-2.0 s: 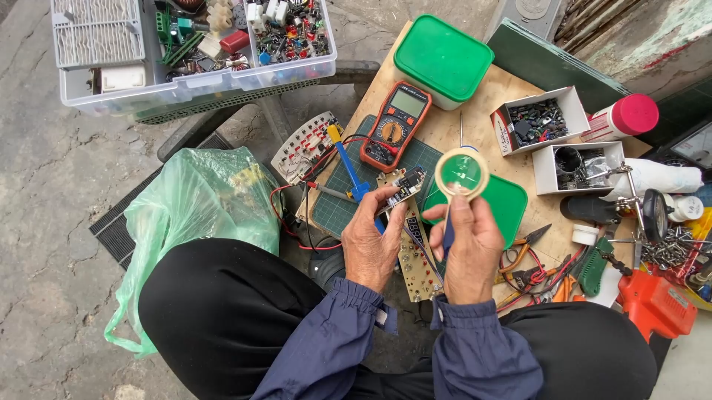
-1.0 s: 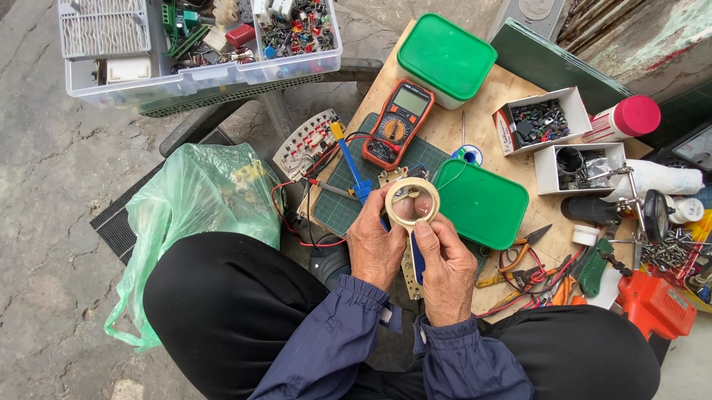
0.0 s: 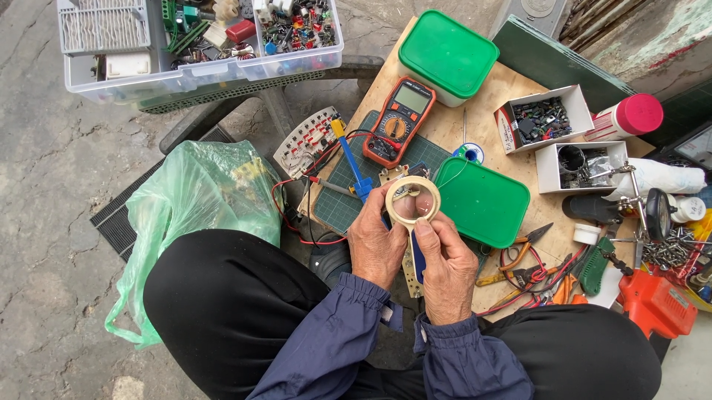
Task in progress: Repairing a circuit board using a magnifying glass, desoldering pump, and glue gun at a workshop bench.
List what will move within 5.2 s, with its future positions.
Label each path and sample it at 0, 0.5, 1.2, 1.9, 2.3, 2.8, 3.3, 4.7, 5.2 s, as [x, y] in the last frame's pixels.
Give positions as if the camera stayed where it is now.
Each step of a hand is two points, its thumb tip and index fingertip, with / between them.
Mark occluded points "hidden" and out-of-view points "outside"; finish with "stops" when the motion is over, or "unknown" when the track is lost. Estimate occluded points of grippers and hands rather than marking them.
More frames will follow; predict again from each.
magnifying glass with cream rim and blue handle: [414, 221] [414, 221] [416, 222] [413, 224] [414, 223] [489, 216] [489, 217] [588, 275] [540, 251]
green circuit board: [413, 184] [413, 185] [415, 185] [414, 184] [416, 183] [416, 190] [425, 193] [476, 207] [469, 207]
left hand: [412, 199]/[400, 187] [413, 199]/[402, 189] [414, 200]/[404, 190] [419, 203]/[399, 190] [422, 202]/[404, 192] [423, 214]/[414, 201] [430, 216]/[427, 201] [436, 201]/[425, 193] [432, 205]/[417, 200]
right hand: [420, 222]/[411, 228] [421, 223]/[412, 229] [423, 223]/[415, 230] [420, 226]/[411, 229] [421, 225]/[412, 228] [497, 216]/[480, 217] [484, 219]/[477, 216] [574, 278]/[561, 273] [527, 256]/[523, 254]

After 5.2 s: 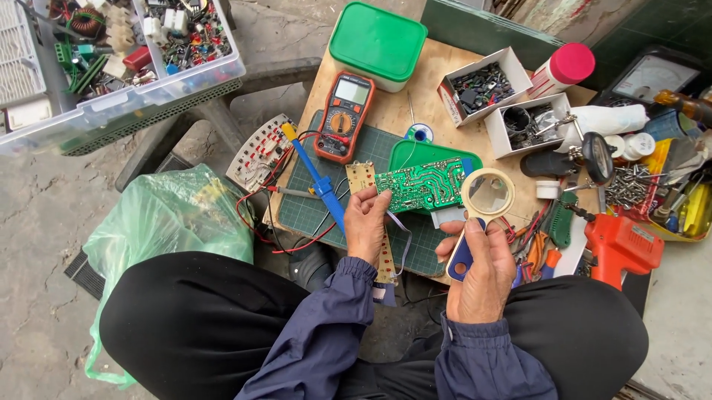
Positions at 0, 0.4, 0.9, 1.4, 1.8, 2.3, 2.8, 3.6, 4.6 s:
magnifying glass with cream rim and blue handle: [479, 217] [467, 216] [460, 215] [449, 219] [503, 226] outside [689, 219] stops
left hand: [387, 192]/[375, 190] [386, 199]/[373, 199] [375, 201]/[373, 197] [378, 201]/[377, 197] [381, 198]/[375, 196] [391, 200]/[382, 194] [394, 200]/[383, 193] stops
right hand: [471, 224]/[469, 223] [454, 220]/[452, 218] [449, 218]/[446, 216] [445, 217]/[438, 220] [532, 239]/[509, 227] outside outside [651, 331]/[653, 320] [681, 358]/[643, 366]

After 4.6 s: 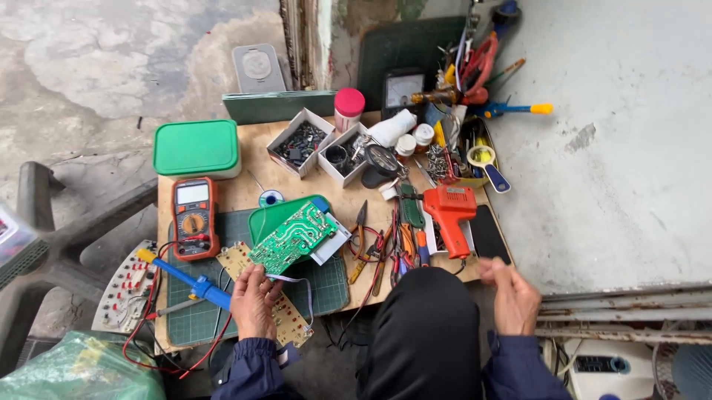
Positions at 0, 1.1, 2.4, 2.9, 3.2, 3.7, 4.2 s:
blue and yellow desoldering pump: [200, 286] [201, 290] [265, 369] [307, 344] [321, 321] [327, 338] [204, 294]
left hand: [261, 267]/[253, 266] [203, 298]/[179, 304] [235, 377]/[223, 375] [283, 343]/[273, 349] [297, 314]/[287, 321] [312, 338]/[297, 341] [216, 283]/[221, 279]
right hand: [496, 263]/[483, 284] [306, 222]/[302, 214] [288, 334]/[269, 332] [296, 293]/[289, 331] [317, 270]/[305, 302] [318, 294]/[313, 325] [313, 244]/[305, 239]

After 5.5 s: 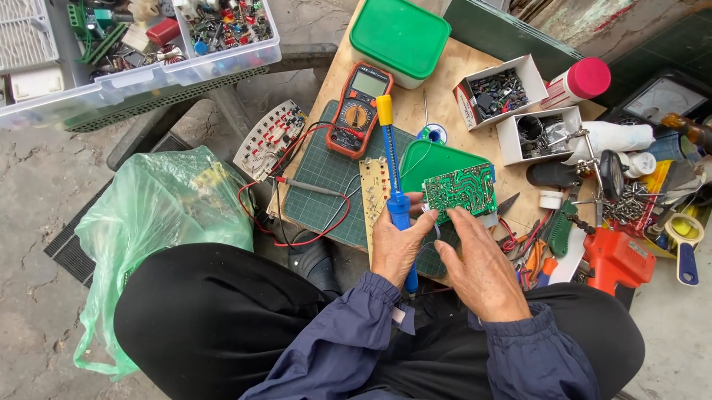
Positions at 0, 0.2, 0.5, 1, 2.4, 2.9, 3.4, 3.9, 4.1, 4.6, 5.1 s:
green circuit board: [459, 192] [464, 193] [467, 194] [450, 193] [441, 191] [440, 190] [446, 191] stops
blue and yellow desoldering pump: [397, 203] [405, 204] [408, 205] [384, 203] [374, 200] [377, 199] [391, 203] [371, 200] [363, 201] [320, 203] [349, 204]
orange soldering gun: [617, 260] [617, 260] [617, 260] [617, 260] [617, 260] [617, 260] [618, 266] [645, 286] [689, 329] [677, 317] [656, 303]
left hand: [434, 212]/[419, 195] [441, 213]/[427, 196] [444, 214]/[431, 197] [411, 210]/[405, 197] [398, 201]/[394, 197] [405, 200]/[398, 199] [416, 202]/[404, 201] [394, 197]/[386, 205] [393, 193]/[390, 202] [333, 193]/[336, 197] [363, 195]/[365, 190]
right hand: [438, 247]/[449, 214] [444, 245]/[455, 212] [448, 247]/[460, 212] [424, 258]/[435, 223] [454, 255]/[458, 224] outside [648, 290]/[623, 301] [631, 295]/[596, 302] [651, 325]/[634, 314] [638, 310]/[631, 320] [622, 301]/[619, 325]

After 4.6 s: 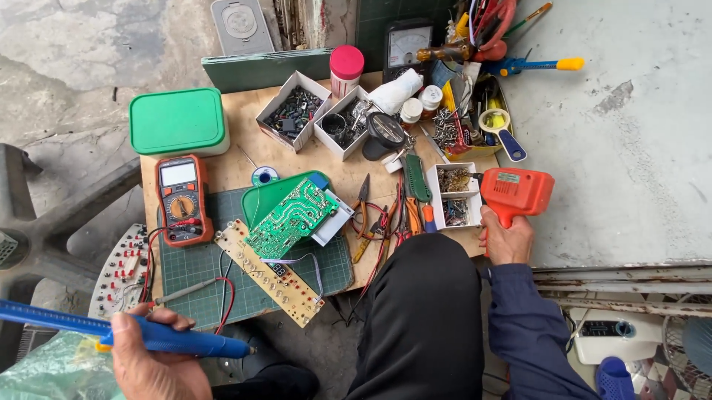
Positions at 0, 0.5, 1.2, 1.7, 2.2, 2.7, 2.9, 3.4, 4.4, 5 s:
blue and yellow desoldering pump: [117, 331] [144, 314] [162, 319] [167, 321] [161, 320] [148, 283] [156, 283] [176, 302] [94, 300] [93, 305]
orange soldering gun: [515, 196] [505, 191] [510, 193] [509, 194] [531, 217] [504, 175] [479, 165] [364, 208] [324, 249] [325, 252]
left hand: [118, 317]/[144, 310] [143, 301]/[168, 286] [167, 297]/[181, 302] [176, 295]/[183, 300] [152, 307]/[180, 296] [92, 291]/[165, 250] [95, 290]/[180, 253] [156, 265]/[184, 274] [74, 280]/[100, 272] [86, 275]/[110, 276]
right hand: [484, 211]/[486, 221] [480, 208]/[491, 227] [481, 208]/[489, 212] [482, 208]/[487, 212] [492, 228]/[486, 219] [460, 200]/[464, 157] [468, 175]/[464, 116] [320, 249]/[317, 211] [299, 280]/[297, 270] [302, 282]/[302, 268]

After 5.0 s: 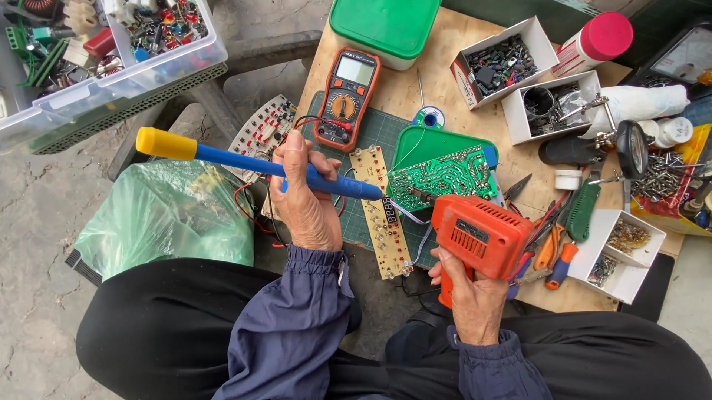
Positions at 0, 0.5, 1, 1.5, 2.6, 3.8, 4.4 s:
orange soldering gun: [479, 239] [477, 238] [471, 234] [469, 232] stops
left hand: [295, 141]/[304, 151] [297, 143]/[305, 149] [302, 139]/[307, 153] [278, 146]/[307, 148] [282, 147]/[309, 155] stops
right hand: [445, 255]/[447, 240] [442, 255]/[444, 240] [437, 249]/[438, 239] stops

